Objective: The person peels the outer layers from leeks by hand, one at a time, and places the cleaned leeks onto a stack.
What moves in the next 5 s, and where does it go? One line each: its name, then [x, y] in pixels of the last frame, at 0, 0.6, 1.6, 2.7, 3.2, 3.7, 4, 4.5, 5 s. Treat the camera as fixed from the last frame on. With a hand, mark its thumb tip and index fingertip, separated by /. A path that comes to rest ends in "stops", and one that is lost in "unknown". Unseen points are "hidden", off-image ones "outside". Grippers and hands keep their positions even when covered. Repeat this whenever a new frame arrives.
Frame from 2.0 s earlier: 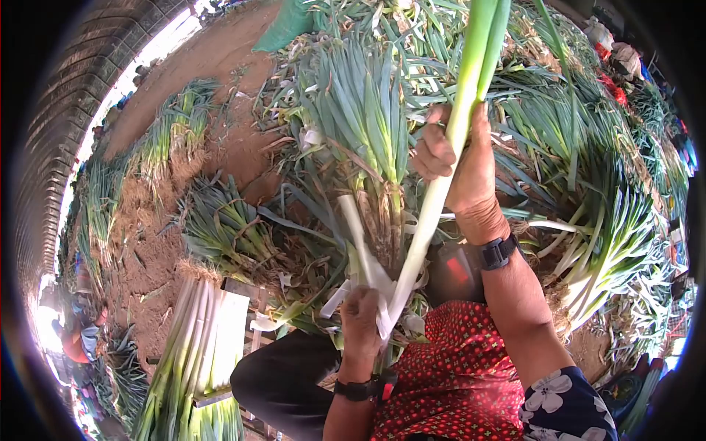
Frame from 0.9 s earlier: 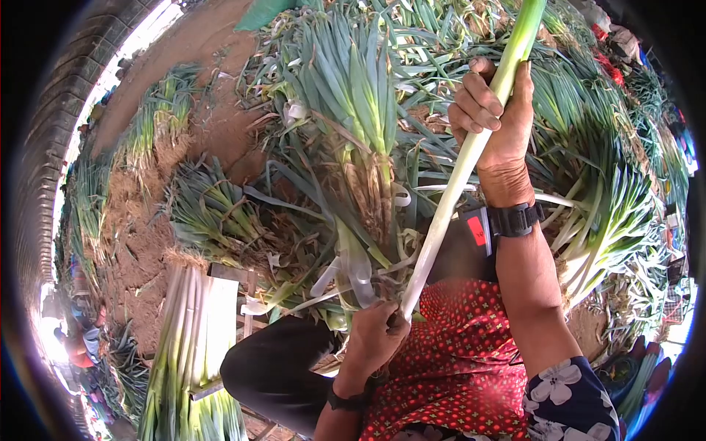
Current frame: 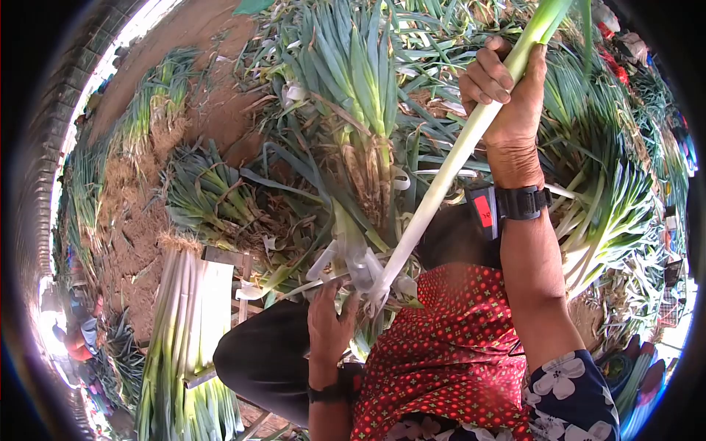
leek with long white stalk: [463, 152] [453, 149] [448, 116] [424, 133] [417, 131] [190, 299] [92, 347] [60, 339] [151, 345]
left hand: [359, 296]/[344, 283] [370, 306]/[367, 302] [309, 310]/[307, 279] [301, 297]/[285, 277] [332, 328]/[326, 322] [200, 265]/[218, 220] [59, 357]/[74, 338] [63, 362]/[58, 364] [162, 348]/[154, 341]
right hand: [541, 48]/[496, 48] [499, 45]/[471, 57] [458, 74]/[459, 78] [448, 71]/[457, 73] [435, 72]/[441, 75] [273, 294]/[260, 286] [306, 268]/[295, 270] [292, 305]/[290, 306] [240, 296]/[243, 296]

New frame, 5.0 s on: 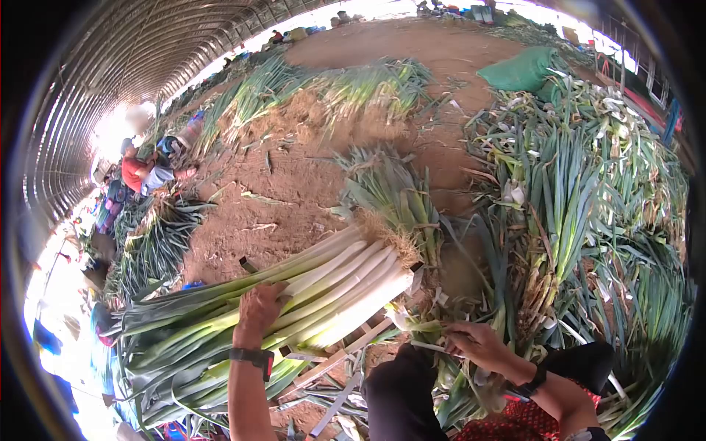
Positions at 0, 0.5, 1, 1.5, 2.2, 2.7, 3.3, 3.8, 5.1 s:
thick leek with broad green leaves: hidden hidden hidden [588, 240] [600, 230] [629, 230] [644, 248] [662, 272] [665, 289]
left hand: [292, 299]/[285, 285] [298, 288]/[298, 280] [281, 285]/[273, 274] [538, 317]/[540, 297] [529, 324]/[531, 310] [536, 318]/[529, 302] [586, 287]/[585, 264] [547, 304]/[545, 297] [611, 313]/[621, 292]
right hand: [456, 333]/[449, 332] [353, 256]/[355, 246] [391, 271]/[385, 260] [487, 358]/[489, 355] [535, 306]/[538, 311] [561, 274]/[550, 268] [603, 264]/[592, 260] [636, 254]/[631, 255] [662, 276]/[655, 270]

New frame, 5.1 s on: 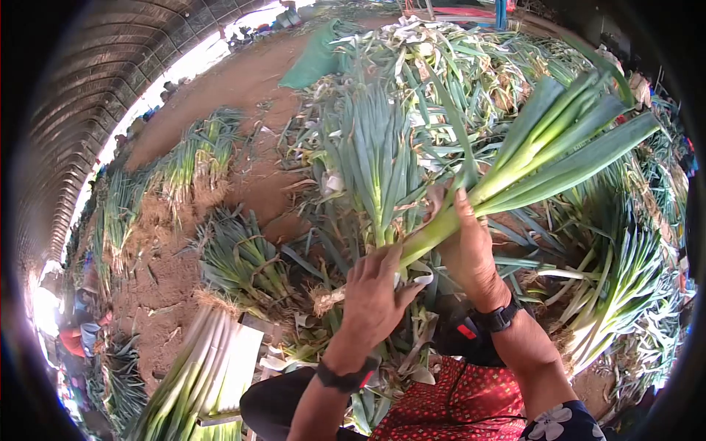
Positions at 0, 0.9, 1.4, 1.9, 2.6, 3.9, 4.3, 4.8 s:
thick leek with broad green leaves: [463, 209] [451, 222] [428, 235] [483, 227] [418, 236] [484, 229] [468, 235] [425, 243]
left hand: [403, 278]/[398, 251] [383, 286]/[391, 280] [400, 277]/[405, 273] [331, 340]/[332, 349] [418, 301]/[413, 296] [347, 361]/[344, 364] [390, 317]/[382, 296] [411, 311]/[402, 309]
right hand: [464, 187]/[454, 184] [443, 207]/[431, 196] [421, 210]/[404, 213] [502, 169]/[478, 171] [432, 199]/[403, 205] [518, 164]/[488, 155] [511, 175]/[464, 161] [424, 210]/[429, 196]

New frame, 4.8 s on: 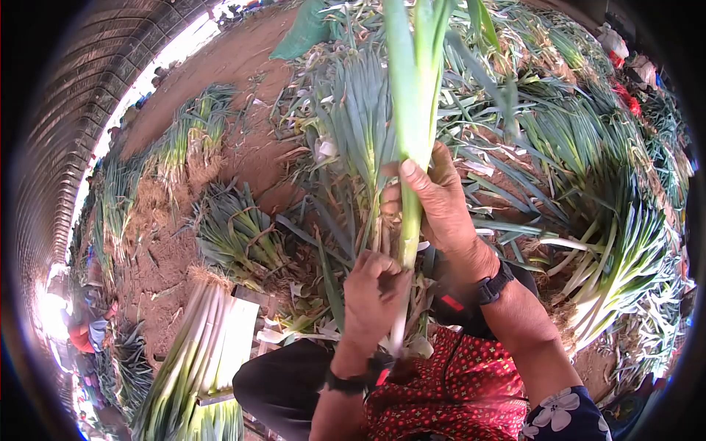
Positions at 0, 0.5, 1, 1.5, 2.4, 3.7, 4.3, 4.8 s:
thick leek with broad green leaves: [411, 198] [444, 193] [467, 186] [500, 189] [390, 142] [425, 195] [313, 235] [285, 322]
left hand: [401, 276]/[389, 273] [406, 319]/[396, 301] [394, 336]/[399, 310] [311, 368]/[313, 349] [368, 327]/[373, 304] [337, 300]/[336, 300] [335, 311]/[327, 268] [258, 375]/[248, 358]
right hand: [406, 160]/[414, 147] [435, 126]/[461, 118] [479, 118]/[485, 118] [524, 147]/[531, 152] [388, 191]/[370, 174] [442, 127]/[443, 124] [328, 257]/[318, 201] [397, 201]/[395, 192]

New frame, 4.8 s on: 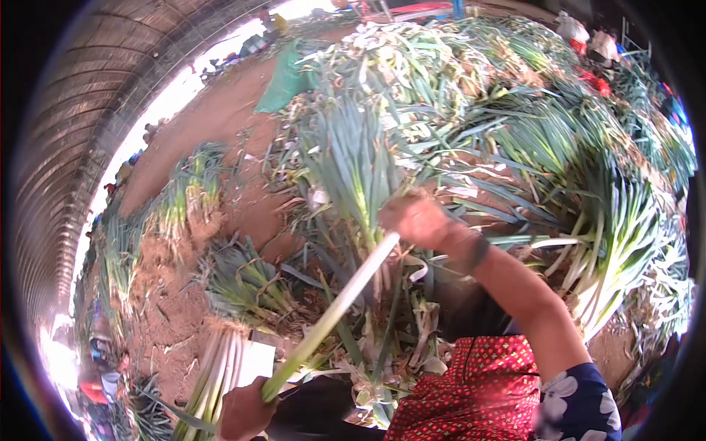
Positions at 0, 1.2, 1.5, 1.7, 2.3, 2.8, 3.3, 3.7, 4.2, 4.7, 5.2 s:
thick leek with broad green leaves: [303, 351] [308, 359] [266, 372] [257, 378] [238, 421] outside [187, 412] [188, 407] stops
left hand: [283, 400]/[272, 386] [233, 426]/[223, 396] [208, 423]/[192, 394] [199, 418]/[185, 399] outside/[203, 430] outside [198, 426]/[186, 418] [199, 425]/[187, 418] outside/[195, 435] outside/[206, 433] outside/[209, 431]
right hand: [386, 236]/[384, 228] [419, 171]/[403, 181] [388, 252]/[371, 235] [376, 265]/[365, 256] [278, 367]/[266, 363] [356, 284]/[354, 277] [313, 317]/[310, 313] [214, 361]/[204, 352] [228, 365]/[214, 360] [244, 370]/[234, 365] [248, 371]/[235, 366]

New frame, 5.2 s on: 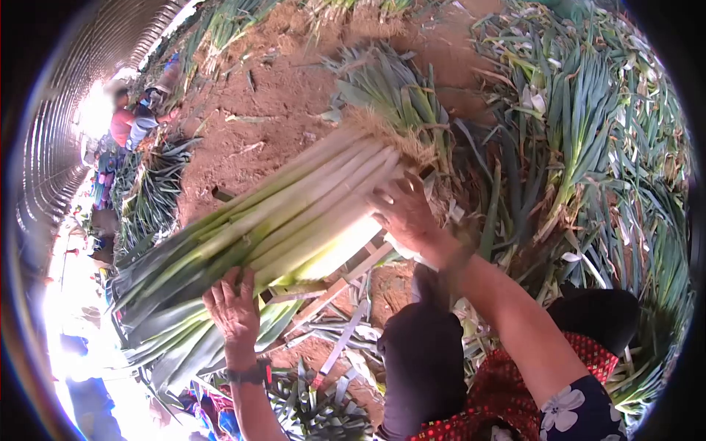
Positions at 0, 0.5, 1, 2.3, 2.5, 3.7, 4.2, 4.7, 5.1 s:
leek with blue-green leaves: hidden hidden hidden [603, 191] [603, 191] [587, 176] [647, 178] [676, 240] [687, 256]
left hand: [251, 296]/[247, 270] [267, 296]/[252, 274] [267, 299]/[256, 280] [259, 305]/[248, 286] [447, 239]/[464, 204] [552, 205]/[545, 209] [603, 241]/[602, 226] [542, 278]/[536, 271] [533, 266]/[517, 256]
right hand: [379, 215]/[369, 197] [382, 229]/[372, 193] [389, 239]/[378, 205] [505, 251]/[507, 241] [501, 279]/[503, 279] [514, 282]/[513, 276] [641, 180]/[627, 170] [686, 230]/[690, 226] unknown

